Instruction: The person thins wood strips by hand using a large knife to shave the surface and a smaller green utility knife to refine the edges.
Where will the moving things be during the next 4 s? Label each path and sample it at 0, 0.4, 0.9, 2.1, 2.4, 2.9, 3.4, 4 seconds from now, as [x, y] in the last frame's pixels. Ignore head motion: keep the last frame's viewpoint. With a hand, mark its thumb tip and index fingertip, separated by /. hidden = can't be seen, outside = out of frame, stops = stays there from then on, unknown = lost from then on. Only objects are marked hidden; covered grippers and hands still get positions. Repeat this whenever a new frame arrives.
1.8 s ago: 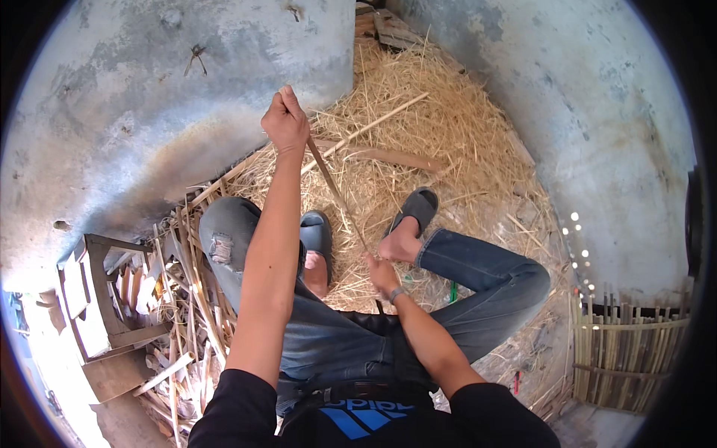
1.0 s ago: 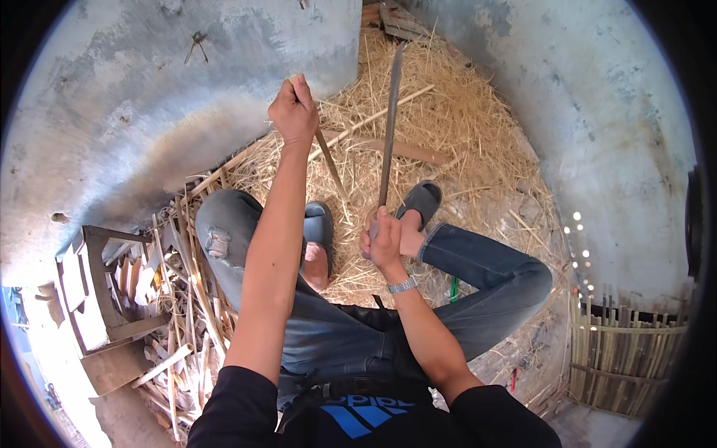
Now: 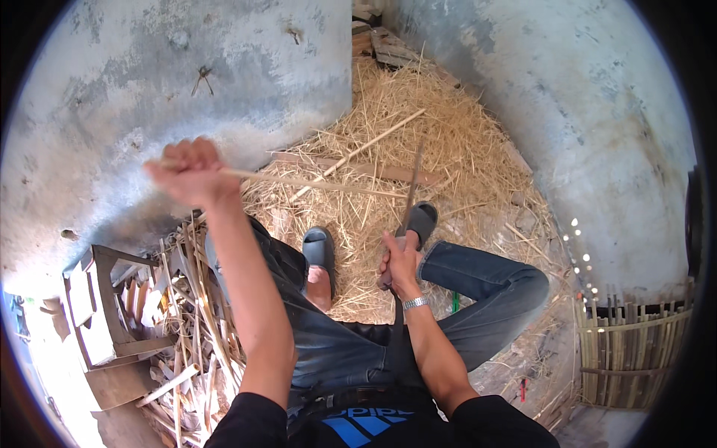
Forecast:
flat wood strip: [297, 181] [300, 255] [335, 263] [333, 168] [337, 186] [309, 132] [298, 132] [313, 126]
large long-bladed knife: [408, 211] [463, 203] [489, 204] [377, 231] [368, 234] [400, 184] [380, 181] [408, 183]
left hand: [149, 170]/[184, 174] [131, 295]/[155, 298] [214, 350]/[188, 350] [306, 136]/[327, 158] [308, 125]/[326, 151] [304, 134]/[322, 156] [296, 136]/[318, 157] [312, 132]/[327, 155]
right hand: [388, 233]/[389, 245] [410, 211]/[417, 225] [424, 214]/[440, 228] [362, 258]/[364, 263] [355, 258]/[360, 268] [390, 233]/[367, 254] [380, 227]/[370, 256] [398, 235]/[381, 259]

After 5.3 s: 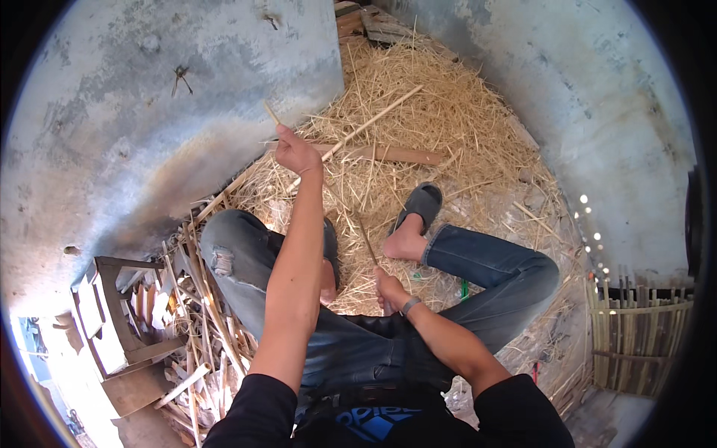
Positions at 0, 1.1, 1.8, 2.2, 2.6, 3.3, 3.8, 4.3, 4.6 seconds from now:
flat wood strip: [325, 186] [294, 183] [298, 189] [304, 190] [304, 191] [287, 170] [290, 175] [293, 183] [288, 184]
large long-bladed knife: [371, 251] [370, 194] [367, 216] [368, 215] [363, 251] [361, 205] [366, 210] [360, 224] [359, 203]
left hand: [277, 125]/[303, 147] [235, 155]/[263, 168] [238, 160]/[262, 168] [248, 154]/[274, 167] [244, 159]/[268, 169] [224, 164]/[257, 168] [227, 169]/[262, 173] [234, 174]/[265, 177] [229, 176]/[258, 179]
right hand: [375, 262]/[376, 283] [369, 239]/[362, 263] [365, 244]/[364, 267] [373, 240]/[369, 267] [367, 265]/[368, 291] [367, 225]/[366, 252] [372, 232]/[371, 258] [366, 237]/[366, 265] [363, 234]/[359, 259]

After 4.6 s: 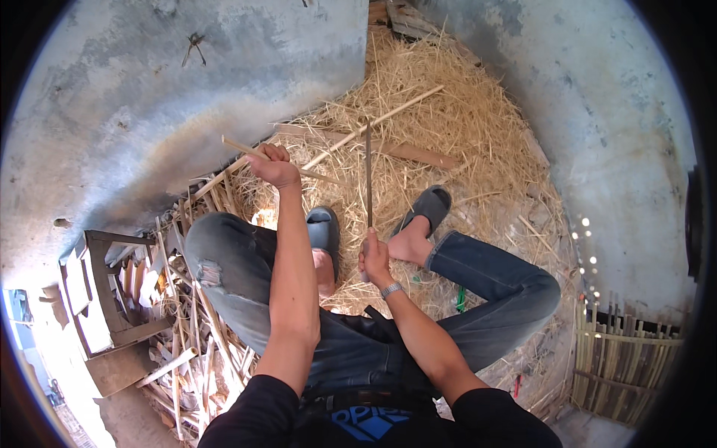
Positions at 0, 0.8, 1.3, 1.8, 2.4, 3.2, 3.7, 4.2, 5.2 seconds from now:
flat wood strip: [301, 172] [309, 175] [316, 173] [311, 177] [309, 179] [313, 178] [308, 179] [276, 165] [339, 206]
large long-bladed knife: [370, 199] [363, 235] [382, 207] [376, 183] [376, 182] [361, 239] [358, 241] [457, 199] [484, 293]
left hand: [238, 157]/[269, 163] [249, 152]/[279, 162] [252, 149]/[282, 158] [251, 153]/[281, 160] [249, 153]/[280, 160] [252, 152]/[282, 161] [248, 153]/[277, 161] [194, 177]/[237, 170] [189, 292]/[213, 294]
right hand: [370, 232]/[363, 257] [370, 243]/[370, 270] [378, 225]/[371, 250] [372, 223]/[366, 249] [373, 217]/[367, 244] [367, 245]/[364, 271] [362, 248]/[358, 276] [455, 215]/[440, 236] [461, 306]/[471, 304]

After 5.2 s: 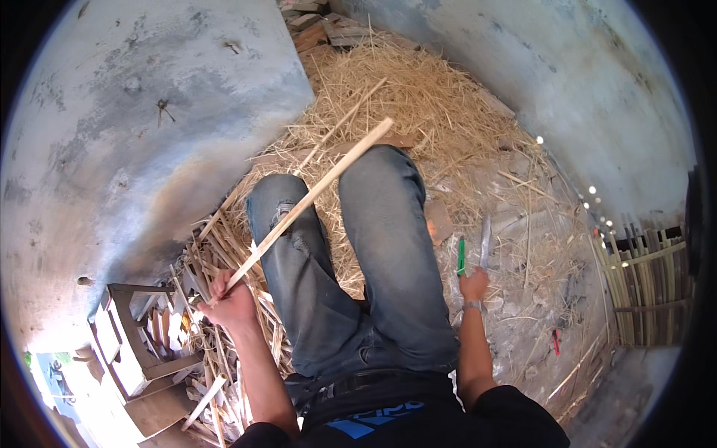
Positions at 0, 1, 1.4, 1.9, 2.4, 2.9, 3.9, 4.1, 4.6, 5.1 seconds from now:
flat wood strip: [305, 203] [347, 215] [354, 211] [364, 202] [359, 202] [364, 200] [365, 198] [365, 197] [356, 205] [352, 190]
large long-bladed knife: [484, 255] [454, 252] [412, 247] stops
green utility knife: [460, 255] [485, 203] [462, 199] [445, 212] [482, 193] [496, 180] [387, 239] [384, 240] [375, 242] [373, 226]
left hand: [199, 305]/[216, 299] [301, 330]/[302, 313] [327, 267]/[318, 250] [332, 269]/[327, 261] [329, 271]/[325, 263] [329, 271]/[325, 263] [336, 268]/[335, 264] [338, 267]/[337, 261] [332, 280]/[331, 271] [332, 280]/[330, 269]
right hand: [467, 276]/[476, 271] [484, 213]/[476, 207] [467, 206]/[469, 206] [447, 209]/[433, 211] [498, 198]/[494, 184] [508, 192]/[511, 183] [369, 240]/[390, 242] [363, 244]/[392, 247] [355, 248]/[388, 245] [351, 238]/[386, 227]

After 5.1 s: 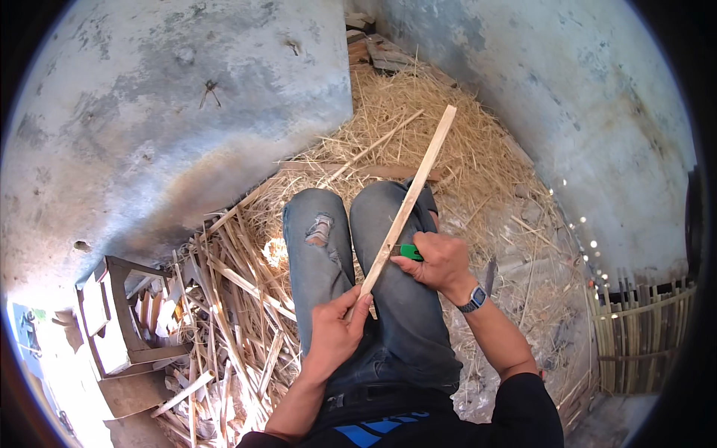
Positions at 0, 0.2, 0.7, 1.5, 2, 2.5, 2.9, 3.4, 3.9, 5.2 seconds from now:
flat wood strip: [402, 216] [397, 215] [411, 209] [406, 216] [401, 216] [399, 217] [398, 228] [403, 245] stops
green utility knife: [410, 252] [411, 246] [420, 246] [412, 256] [411, 254] [408, 250] [411, 250] [456, 178] [479, 182] [425, 259]
left hand: [368, 297]/[365, 286] [371, 286]/[371, 279] [387, 282]/[389, 275] [376, 289]/[373, 280] [375, 290]/[375, 278] [373, 294]/[369, 281] [372, 312]/[368, 299] [370, 323]/[366, 310] [367, 324]/[365, 310] [370, 322]/[376, 310]
right hand: [392, 260]/[423, 255] [396, 252]/[423, 257] [411, 254]/[429, 258] [400, 265]/[420, 260] [400, 262]/[422, 260] [396, 257]/[423, 257] [404, 248]/[430, 244] [446, 178]/[463, 186] [447, 183]/[457, 181] [411, 264]/[434, 270]

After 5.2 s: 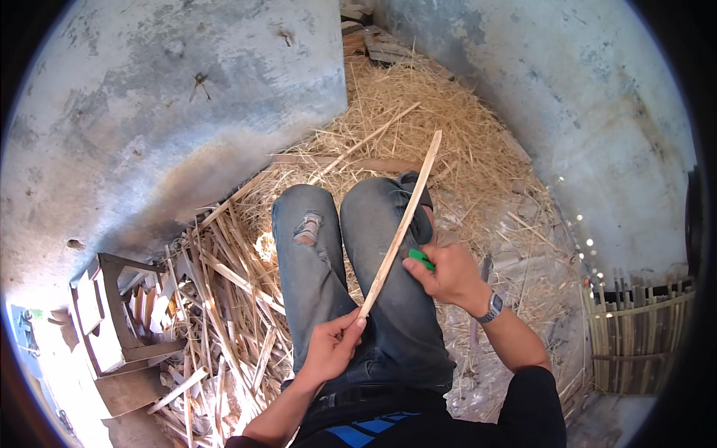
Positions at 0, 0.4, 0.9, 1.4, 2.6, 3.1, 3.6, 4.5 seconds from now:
flat wood strip: [395, 243] [391, 257] [398, 272] [393, 241] [385, 238] [395, 245] [392, 253] [392, 265]
green utility knife: [420, 259] [406, 275] [421, 259] [437, 241] [419, 260] [445, 199] [424, 258] [454, 206]
left hand: [362, 322]/[369, 309] [365, 317]/[379, 312] [362, 341]/[373, 334] [363, 317]/[370, 303] [353, 307]/[370, 306] [355, 322]/[364, 312] [361, 315]/[377, 312] [362, 326]/[375, 320]
right hand: [405, 264]/[428, 269] [396, 283]/[424, 283] [467, 182]/[480, 198] [421, 246]/[431, 241] [413, 266]/[417, 253] [439, 206]/[451, 206] [416, 266]/[439, 260] [444, 212]/[460, 205]

